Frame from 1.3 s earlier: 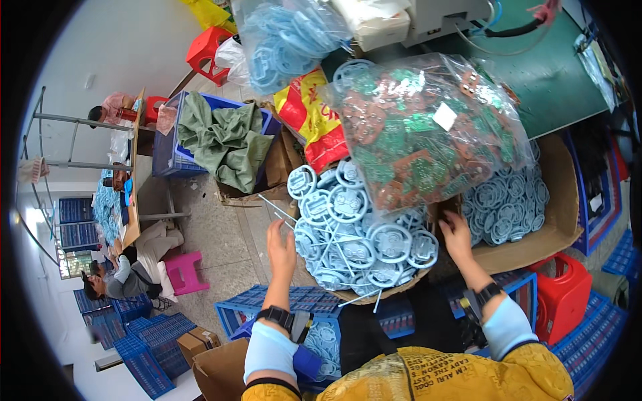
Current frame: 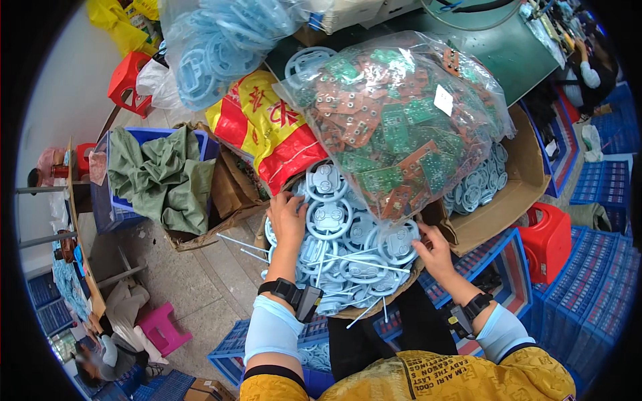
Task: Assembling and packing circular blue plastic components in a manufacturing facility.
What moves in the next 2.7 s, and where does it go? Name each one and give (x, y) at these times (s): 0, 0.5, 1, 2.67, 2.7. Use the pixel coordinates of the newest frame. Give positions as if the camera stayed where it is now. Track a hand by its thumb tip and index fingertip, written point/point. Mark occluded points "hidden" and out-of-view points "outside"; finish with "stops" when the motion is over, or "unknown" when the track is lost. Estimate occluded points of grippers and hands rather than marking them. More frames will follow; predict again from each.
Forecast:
clear bag of green and brown circuit boards: (396, 118) (396, 118) (396, 118) (402, 105) (402, 102)
left hand: (306, 207)/(301, 199) (333, 201)/(324, 180) (322, 204)/(308, 181) (471, 82)/(475, 74) (471, 79)/(475, 71)
right hand: (414, 244)/(419, 226) (384, 233)/(390, 219) (483, 174)/(487, 167) (482, 73)/(482, 81) (482, 75)/(483, 85)

